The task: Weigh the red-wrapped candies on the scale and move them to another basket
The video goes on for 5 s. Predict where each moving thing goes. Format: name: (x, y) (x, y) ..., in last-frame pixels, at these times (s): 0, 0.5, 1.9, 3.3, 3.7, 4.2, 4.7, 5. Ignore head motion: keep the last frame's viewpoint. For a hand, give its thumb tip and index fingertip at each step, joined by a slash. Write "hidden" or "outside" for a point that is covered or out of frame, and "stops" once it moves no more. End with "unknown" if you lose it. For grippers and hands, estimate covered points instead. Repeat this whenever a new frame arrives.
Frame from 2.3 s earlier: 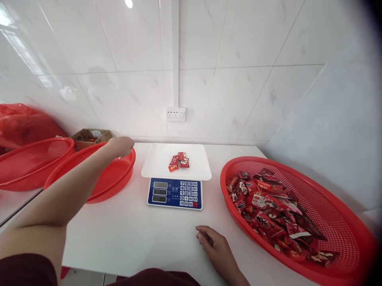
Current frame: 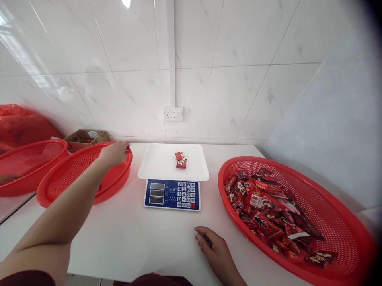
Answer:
large red snack packet with white cartoon print: hidden hidden (261, 199) (193, 203) (167, 163) (162, 164) stops
small orange-red candy: (128, 150) (83, 180) stops
small red and white candy: (181, 162) (181, 162) hidden (93, 192) stops
left hand: (130, 153)/(131, 150) (179, 163)/(178, 154) unknown
right hand: (197, 236)/(192, 231) (197, 235)/(193, 230) (276, 201)/(266, 188) (195, 205)/(202, 213) (254, 189)/(248, 182) (291, 240)/(265, 210) (293, 244)/(278, 227) (276, 249)/(265, 214)

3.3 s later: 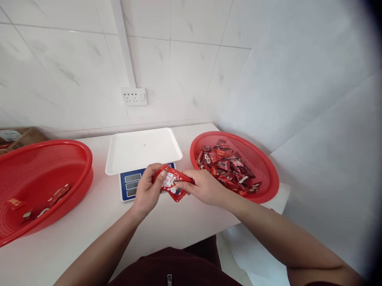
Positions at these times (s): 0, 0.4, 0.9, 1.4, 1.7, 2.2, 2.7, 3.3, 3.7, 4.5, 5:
large red snack packet with white cartoon print: (173, 183) (139, 153) (133, 155) stops
small red candy with yellow print: hidden hidden hidden hidden hidden hidden (219, 148) (148, 156) stops
small dark red candy: hidden hidden hidden hidden hidden hidden hidden (158, 135) (162, 142) (162, 146) (162, 146)
left hand: (166, 171)/(165, 169) (135, 145)/(129, 138) (153, 179)/(153, 169) (170, 207)/(173, 203) (172, 209)/(176, 206) (171, 209)/(175, 207) (172, 212)/(178, 209) (168, 211)/(175, 209) (168, 213)/(175, 210) (169, 206)/(172, 204) (168, 205)/(171, 203)
right hand: (176, 183)/(183, 188) (219, 156)/(214, 152) (241, 185)/(225, 171) (243, 187)/(233, 179) (234, 194)/(225, 173) unknown

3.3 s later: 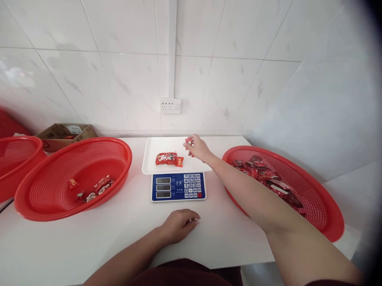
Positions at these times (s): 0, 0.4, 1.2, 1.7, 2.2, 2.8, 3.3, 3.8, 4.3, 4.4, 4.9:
small dark red candy: (190, 142) (194, 149) (192, 154) stops
red candy with black and white lettering: hidden hidden hidden (248, 174) (232, 154) (182, 148) stops
left hand: (197, 221)/(204, 220) (197, 223)/(204, 222) (197, 216)/(199, 215) (196, 215)/(198, 213) (196, 219)/(199, 217) (195, 221)/(200, 219) (195, 222)/(200, 220) (194, 219)/(199, 218) (195, 218)/(200, 217) (194, 219)/(199, 218) (195, 223)/(200, 221)
right hand: (184, 144)/(185, 140) (187, 137)/(187, 136) (248, 181)/(244, 167) (252, 183)/(245, 176) (235, 157)/(228, 148) (208, 160)/(200, 156) (241, 177)/(233, 173) (271, 189)/(258, 186) (264, 192)/(262, 194) (257, 194)/(255, 195) (244, 166)/(240, 158)

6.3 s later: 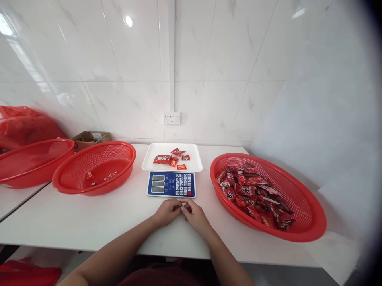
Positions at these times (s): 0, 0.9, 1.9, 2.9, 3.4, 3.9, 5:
large red snack packet with white cartoon print: (161, 160) (161, 160) (161, 160) (161, 160) (161, 160) (161, 160) (157, 153)
left hand: (181, 208)/(184, 212) (179, 208)/(182, 212) (180, 207)/(182, 212) (181, 207)/(183, 211) (182, 207)/(184, 211) (181, 210)/(185, 211) (155, 151)/(156, 150)
right hand: (182, 207)/(179, 203) (182, 214)/(177, 204) (182, 211)/(177, 204) (183, 208)/(180, 203) (184, 209)/(181, 202) (184, 209)/(180, 203) (185, 219)/(181, 218)

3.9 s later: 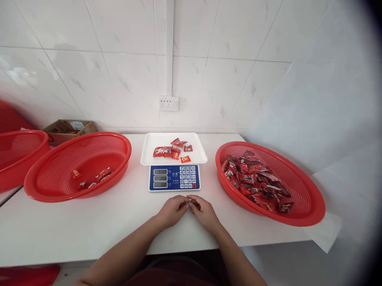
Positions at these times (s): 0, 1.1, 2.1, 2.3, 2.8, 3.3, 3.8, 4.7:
large red snack packet with white cartoon print: (162, 152) (157, 144) (171, 148) (170, 148) (164, 149) (168, 148) (167, 150) (176, 149)
left hand: (188, 206)/(192, 206) (154, 144)/(155, 142) (163, 154)/(171, 146) (168, 155)/(173, 150) (190, 157)/(191, 149) (175, 155)/(175, 145) (174, 156)/(169, 150) (183, 151)/(180, 139)
right hand: (191, 204)/(186, 197) (195, 215)/(190, 214) (205, 227)/(197, 224) (205, 223)/(197, 218) (195, 215)/(188, 210) (194, 215)/(187, 210) (191, 215)/(183, 211) (191, 213)/(184, 210)

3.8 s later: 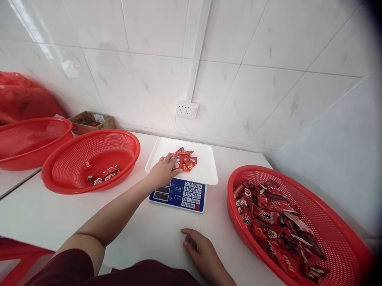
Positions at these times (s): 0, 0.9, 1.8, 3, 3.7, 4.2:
large red snack packet with white cartoon print: (175, 160) (185, 161) (181, 161) (174, 162) stops
red candy with black and white lettering: (184, 153) (188, 152) (183, 150) (179, 150) (182, 149) (183, 164)
left hand: (181, 169)/(178, 160) (191, 166)/(191, 151) (188, 165)/(188, 161) (171, 209)/(173, 212) (168, 212)/(170, 217) (176, 163)/(178, 165)
right hand: (187, 242)/(179, 233) (188, 239)/(181, 231) (189, 238)/(182, 232) (190, 185)/(186, 183) (188, 150)/(187, 145) (188, 164)/(190, 160)

